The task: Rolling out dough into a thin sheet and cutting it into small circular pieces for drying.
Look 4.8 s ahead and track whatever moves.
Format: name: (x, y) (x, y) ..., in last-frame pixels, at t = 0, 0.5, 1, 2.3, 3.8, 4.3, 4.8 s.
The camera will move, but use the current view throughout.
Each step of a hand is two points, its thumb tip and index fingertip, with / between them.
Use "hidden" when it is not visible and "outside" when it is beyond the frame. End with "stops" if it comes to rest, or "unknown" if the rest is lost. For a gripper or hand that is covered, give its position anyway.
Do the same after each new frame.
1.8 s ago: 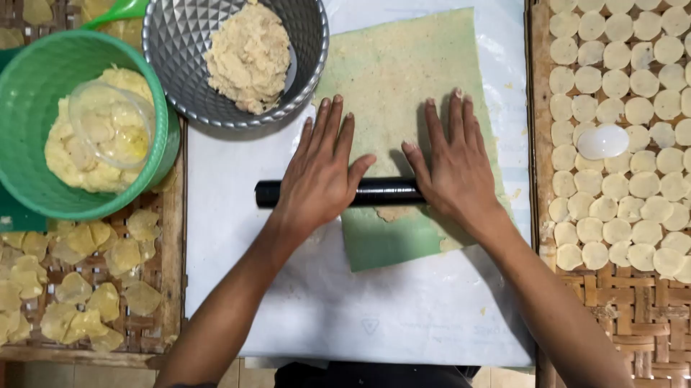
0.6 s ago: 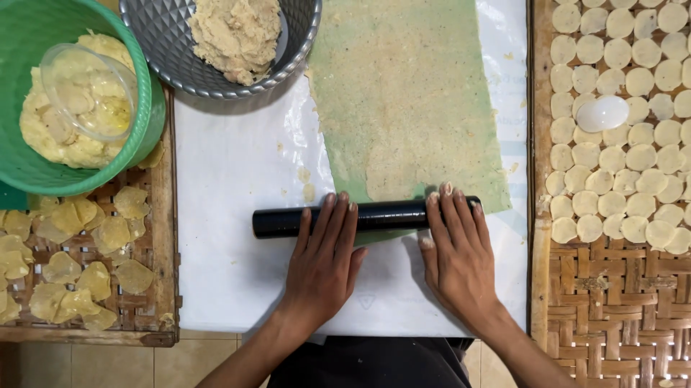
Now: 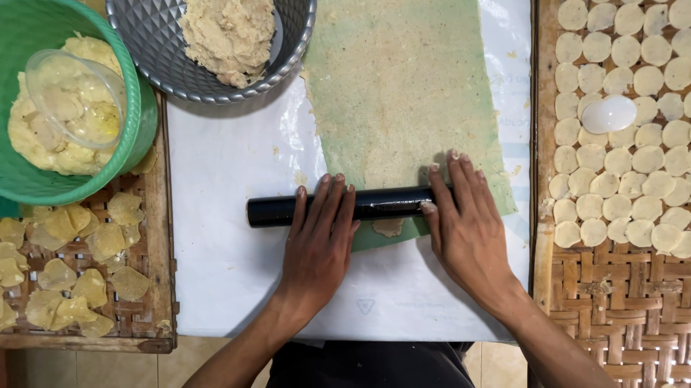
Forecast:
black rolling pin: (362, 205) (361, 150) (360, 163) (356, 221) (383, 305) (386, 306) (387, 301)
small scrap of dough: hidden hidden hidden hidden (404, 300) (428, 273) (448, 250)
left hand: (360, 220)/(355, 188) (380, 109)/(361, 61) (385, 141)/(362, 87) (388, 222)/(358, 166) (364, 316)/(363, 309) (368, 313)/(367, 309) (367, 308)/(368, 305)
right hand: (423, 203)/(431, 170) (405, 93)/(422, 45) (401, 132)/(421, 77) (398, 209)/(421, 155) (414, 305)/(404, 288) (408, 309)/(395, 292) (458, 261)/(451, 243)

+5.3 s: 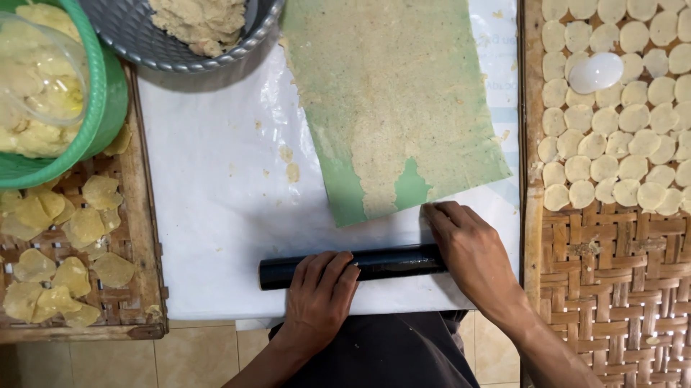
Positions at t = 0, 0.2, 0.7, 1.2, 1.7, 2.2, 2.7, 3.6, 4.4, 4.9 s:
black rolling pin: (375, 264) (372, 264) (366, 270) (371, 266) (374, 264) (375, 260) (377, 259) (393, 267) (388, 165) (391, 214)
small scrap of dough: (424, 210) (413, 221) (365, 202) (319, 184) (412, 161) (408, 165) (408, 161) (409, 169) hidden hidden
left hand: (355, 273)/(356, 269) (354, 271)/(357, 269) (346, 272)/(354, 270) (345, 273)/(356, 266) (355, 268)/(357, 263) (358, 268)/(357, 260) (360, 267)/(358, 258) (382, 267)/(375, 262) (396, 172)/(377, 119) (406, 296)/(381, 232)
right hand: (441, 227)/(427, 209) (418, 229)/(411, 218) (297, 170)/(287, 153) (332, 187)/(313, 177) (423, 165)/(418, 156) (416, 172)/(412, 159) (420, 168)/(415, 163) (452, 198)/(416, 162) (425, 130)/(442, 81) (426, 255)/(437, 209)

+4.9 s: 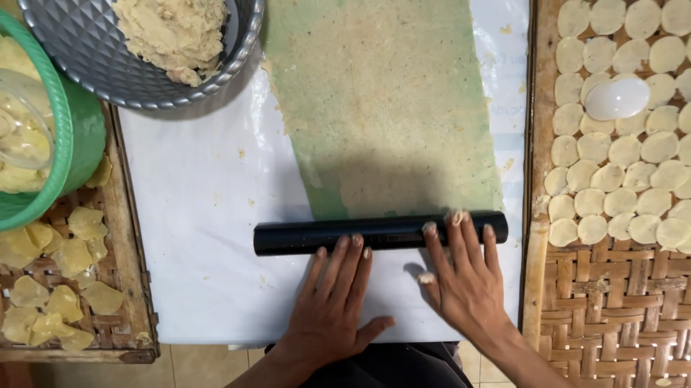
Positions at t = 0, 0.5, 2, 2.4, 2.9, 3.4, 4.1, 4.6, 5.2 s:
black rolling pin: (380, 233) (379, 236) (338, 100) (341, 100) (350, 108) (364, 120) stops
pinch of beige dough: hidden hidden hidden hidden outside (422, 183) (405, 200) (401, 195) (399, 201)
left hand: (396, 321)/(368, 253) (351, 240)/(359, 219) (327, 116)/(327, 107) (323, 120)/(325, 112) (345, 129)/(336, 101) (358, 139)/(350, 106) stops
right hand: (418, 276)/(429, 227) (388, 317)/(397, 297) (211, 22)/(239, 16) (210, 18)/(226, 8) outside (423, 192)/(422, 174) (408, 210)/(414, 197) (415, 212)/(411, 201) (410, 218)/(402, 212)

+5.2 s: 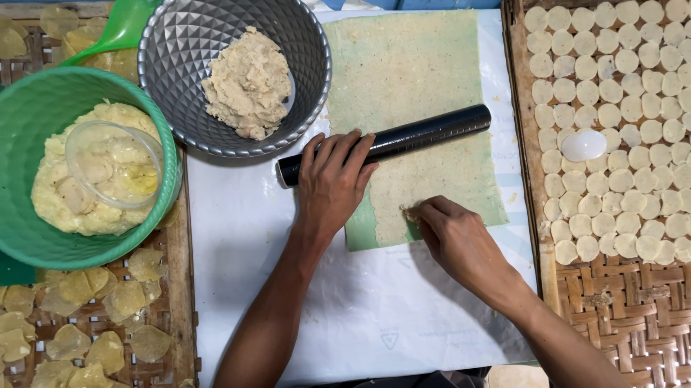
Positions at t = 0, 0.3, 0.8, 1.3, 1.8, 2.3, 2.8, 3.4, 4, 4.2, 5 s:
black rolling pin: (385, 144) (384, 145) (383, 144) (384, 144) (384, 143) (386, 145) (386, 149) (406, 215) (400, 224) (402, 241) (418, 304)
left hand: (378, 159)/(373, 135) (378, 160)/(372, 136) (376, 160)/(371, 135) (376, 159)/(371, 135) (376, 159)/(370, 135) (376, 162)/(371, 135) (367, 172)/(365, 140) (389, 233)/(387, 201) (405, 231)/(372, 183) (410, 270)/(374, 217) (386, 314)/(389, 301)
right hand: (421, 227)/(414, 223) (422, 223)/(423, 213) (421, 226)/(417, 221) (420, 224)/(423, 216) (421, 227)/(412, 219) (420, 226)/(419, 215) (434, 235)/(422, 228) (417, 188)/(428, 151) (405, 195)/(414, 152) (410, 234)/(422, 179) (465, 300)/(464, 268)

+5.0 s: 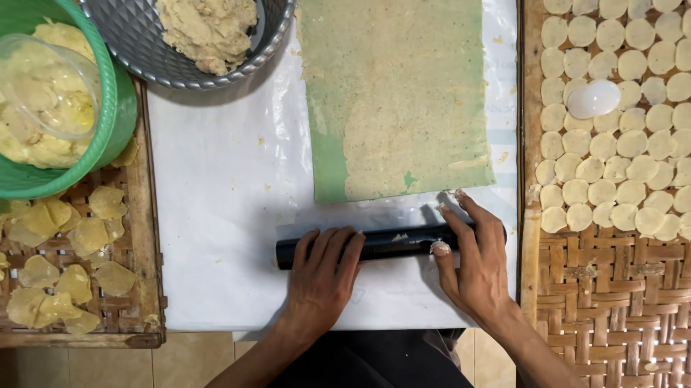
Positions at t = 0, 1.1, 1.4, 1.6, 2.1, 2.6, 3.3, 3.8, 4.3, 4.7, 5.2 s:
black rolling pin: (391, 244) (356, 91) (352, 87) (350, 87) (350, 93) (345, 104) (367, 112) (366, 111) (367, 113) (369, 112) (375, 111)
pinch of beige dough: hidden hidden hidden hidden outside (351, 78) (416, 177) (416, 175) (415, 172) (413, 169) (421, 172)
left hand: (358, 250)/(362, 238) (341, 115)/(325, 86) (340, 108)/(329, 82) (337, 106)/(327, 85) (336, 114)/(326, 90) (336, 126)/(328, 96) (352, 131)/(340, 106) (352, 132)/(341, 106) (352, 133)/(342, 108) (354, 134)/(343, 107) (358, 133)/(348, 106)
right hand: (439, 244)/(445, 212) outside outside outside outside (360, 87)/(352, 75) (421, 194)/(416, 185) (418, 179)/(426, 174) (422, 179)/(415, 171) (425, 180)/(414, 165) (428, 175)/(427, 169)

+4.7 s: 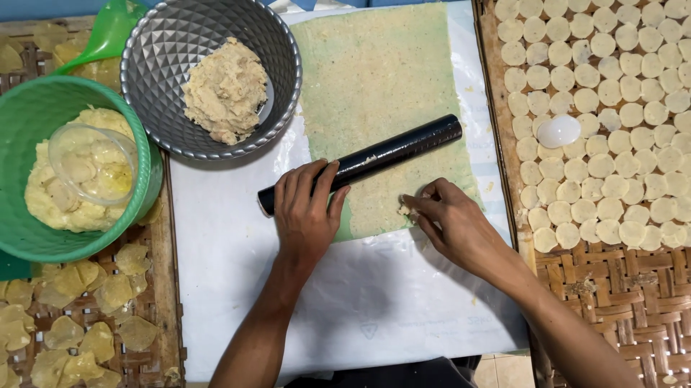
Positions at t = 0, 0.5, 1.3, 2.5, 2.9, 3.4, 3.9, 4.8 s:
black rolling pin: (361, 164) (366, 162) (365, 163) (387, 208) (387, 212) (398, 258) (392, 252) (380, 215)
left hand: (349, 184)/(337, 162) (353, 183)/(341, 161) (352, 183)/(341, 161) (374, 224)/(376, 190) (393, 247)/(367, 187) (387, 293)/(369, 261) (372, 279)/(357, 233) (349, 229)/(359, 216)
right hand: (418, 218)/(406, 205) (420, 213)/(419, 208) (420, 216)/(415, 212) (423, 186)/(428, 150) (420, 195)/(432, 149) (444, 291)/(449, 241) (443, 242)/(441, 209) (411, 219)/(407, 195)

